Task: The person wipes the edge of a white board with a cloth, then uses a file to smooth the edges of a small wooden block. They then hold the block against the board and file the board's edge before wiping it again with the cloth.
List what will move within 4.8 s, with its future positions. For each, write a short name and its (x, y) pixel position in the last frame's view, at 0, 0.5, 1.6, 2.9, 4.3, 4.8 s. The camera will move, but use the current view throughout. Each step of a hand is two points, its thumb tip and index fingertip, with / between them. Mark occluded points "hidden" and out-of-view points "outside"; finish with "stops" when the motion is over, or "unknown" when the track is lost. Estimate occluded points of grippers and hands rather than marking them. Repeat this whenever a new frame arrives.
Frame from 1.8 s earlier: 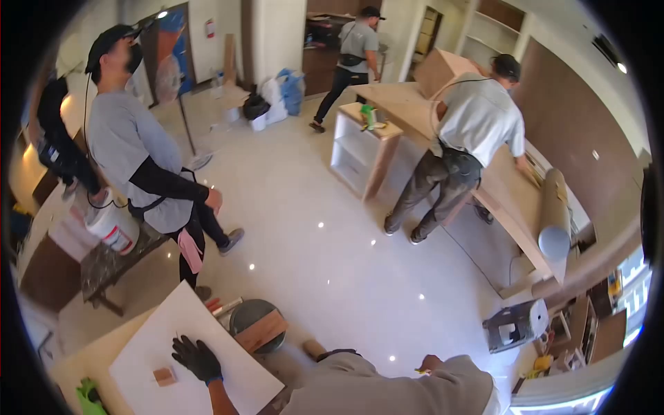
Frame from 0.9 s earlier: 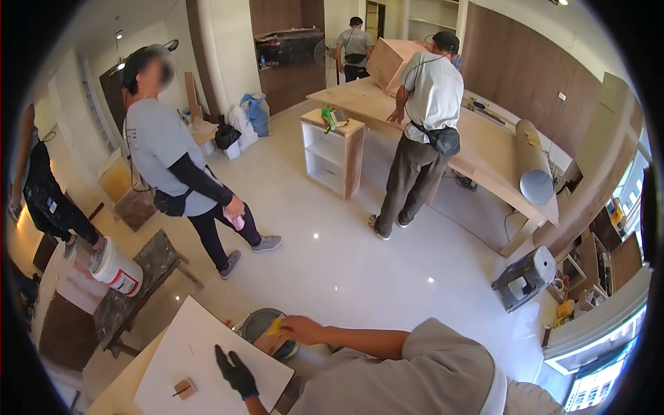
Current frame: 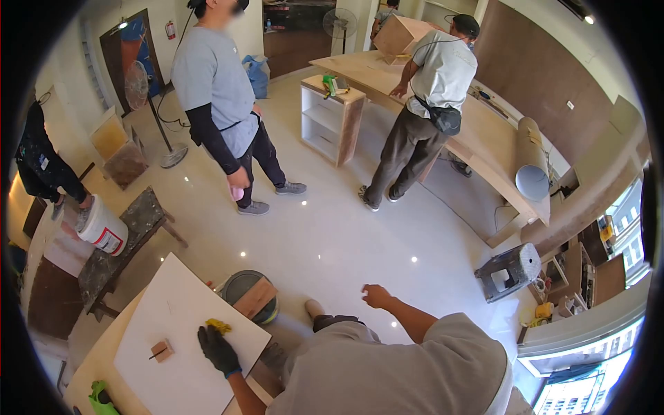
yellow cloth: (217, 327) (209, 329) (170, 280) (223, 318) (350, 288) (343, 286)
left hand: (215, 335)/(209, 327) (237, 333)/(220, 325) (185, 280)/(174, 278) (239, 322)/(227, 318) (341, 288)/(344, 284) (334, 286)/(338, 283)
right hand: (362, 299)/(362, 292) (392, 309)/(393, 303) (378, 297)/(381, 296) (414, 309)/(417, 315) (375, 289)/(373, 286) (375, 295)/(374, 290)

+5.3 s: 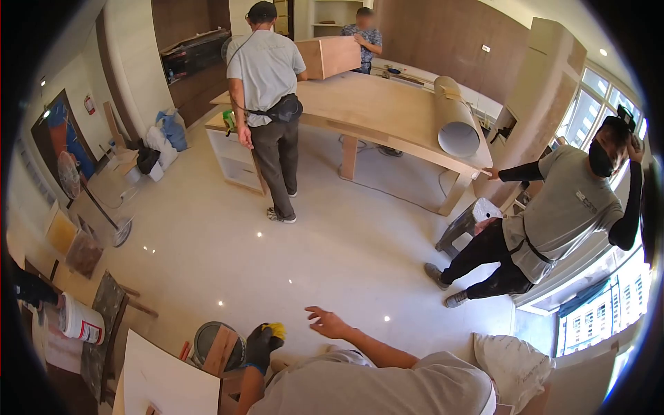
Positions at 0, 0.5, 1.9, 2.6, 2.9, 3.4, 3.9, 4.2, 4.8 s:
yellow cloth: (276, 331) (291, 327) (293, 320) (282, 337) (185, 360) (168, 352) (134, 331) (130, 329) (176, 361)
left hand: (268, 328)/(273, 324) (278, 326)/(283, 324) (284, 318)/(287, 319) (269, 330)/(266, 321) (178, 363)/(172, 358) (178, 353)/(164, 353) (142, 333)/(131, 332) (140, 331)/(128, 329) (187, 365)/(173, 363)
right hand: (308, 326)/(306, 310) (298, 325)/(293, 321) (289, 328)/(286, 313) (275, 320)/(273, 327) (285, 325)/(284, 323) (289, 328)/(292, 328) (284, 327)/(288, 324) (290, 332)/(292, 330) (295, 333)/(294, 330)

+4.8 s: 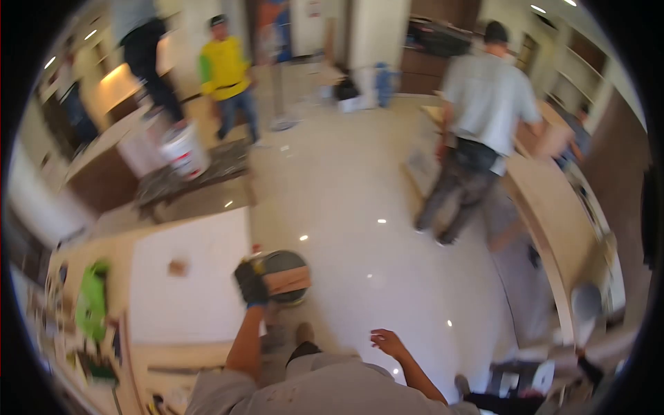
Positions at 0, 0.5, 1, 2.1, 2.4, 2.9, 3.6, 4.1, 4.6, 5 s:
yellow cloth: (252, 264) (258, 316) (315, 308) (240, 345) (244, 332) (300, 323) (299, 344) (299, 358) (257, 329) (260, 294)
left hand: (257, 275)/(247, 262) (256, 320)/(248, 309) (302, 311)/(303, 302) (233, 348)/(235, 339) (237, 334)/(238, 324) (293, 325)/(295, 317) (322, 349)/(317, 334) (298, 355)/(298, 349) (210, 315)/(202, 311) (203, 306)/(189, 299)
right hand: (370, 338)/(369, 334) (387, 343)/(385, 348) (332, 326)/(333, 303) (373, 296)/(327, 311) (354, 291)/(304, 307) (321, 340)/(317, 331) (308, 365)/(277, 360) (303, 365)/(291, 350) (257, 325)/(252, 321) (265, 294)/(260, 294)

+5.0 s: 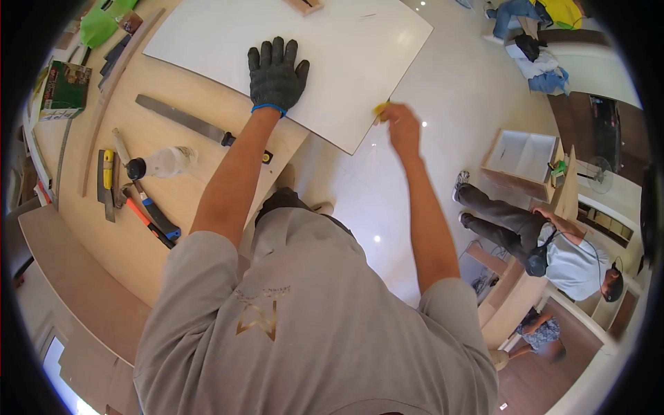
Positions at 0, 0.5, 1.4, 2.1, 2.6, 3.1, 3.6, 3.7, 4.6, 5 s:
yellow cloth: (381, 111) (361, 138) (333, 169) (344, 159) (353, 155) (343, 164) (358, 162) (350, 162) (291, 156) (244, 128)
left hand: (303, 63)/(292, 42) (304, 62)/(291, 41) (303, 64)/(290, 44) (313, 69)/(295, 51) (311, 70)/(294, 51) (312, 70)/(295, 51) (313, 71)/(297, 52) (312, 70)/(295, 51) (309, 67)/(297, 53) (209, 198)/(210, 200)
right hand: (386, 116)/(381, 111) (356, 155)/(352, 151) (355, 169)/(353, 159) (351, 158)/(354, 155) (368, 156)/(369, 153) (350, 159)/(354, 158) (350, 160)/(355, 161) (343, 162)/(348, 160) (298, 173)/(297, 167) (246, 133)/(240, 115)

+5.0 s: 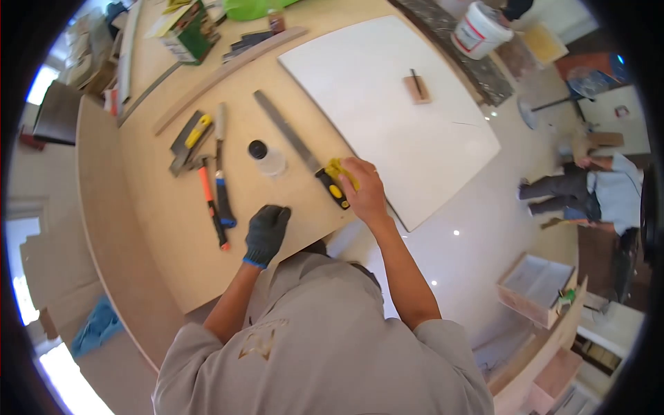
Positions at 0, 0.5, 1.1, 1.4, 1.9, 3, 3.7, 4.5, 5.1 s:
small wooden block with blade: (417, 89) (416, 88) (419, 270) (407, 261) (412, 282) (403, 240) (401, 240) (401, 240) (405, 244)
left hand: (287, 211)/(284, 213) (344, 228)/(346, 220) (409, 271)/(410, 266) (407, 266)/(405, 253) (418, 267)/(425, 270) (422, 192)/(434, 176) stops
right hand: (345, 177)/(348, 161) (408, 99)/(431, 89) (436, 269)/(427, 252) (421, 262)/(406, 249) (434, 277)/(407, 266) (415, 246)/(403, 230) (411, 245)/(401, 230) (411, 245)/(402, 229) (411, 244)/(402, 238)

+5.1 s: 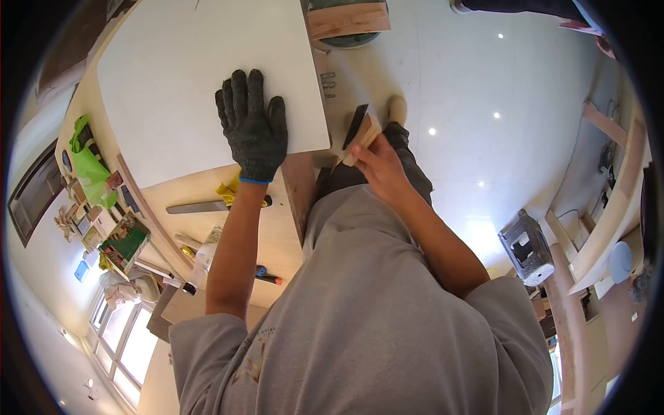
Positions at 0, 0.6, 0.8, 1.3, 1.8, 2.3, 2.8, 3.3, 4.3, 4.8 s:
small wooden block with blade: (360, 138) (374, 142) (383, 147) (369, 180) (350, 132) (335, 140) (331, 144) stops
left hand: (274, 99)/(255, 72) (274, 101)/(257, 79) (331, 155)/(335, 154) (354, 196)/(353, 186) (283, 95)/(262, 70) stops
right hand: (359, 140)/(356, 128) (363, 160)/(378, 121) (379, 161)/(393, 132) (378, 166)/(366, 142) (369, 112)/(344, 119) (354, 125)/(328, 130) (357, 127)/(328, 129) stops

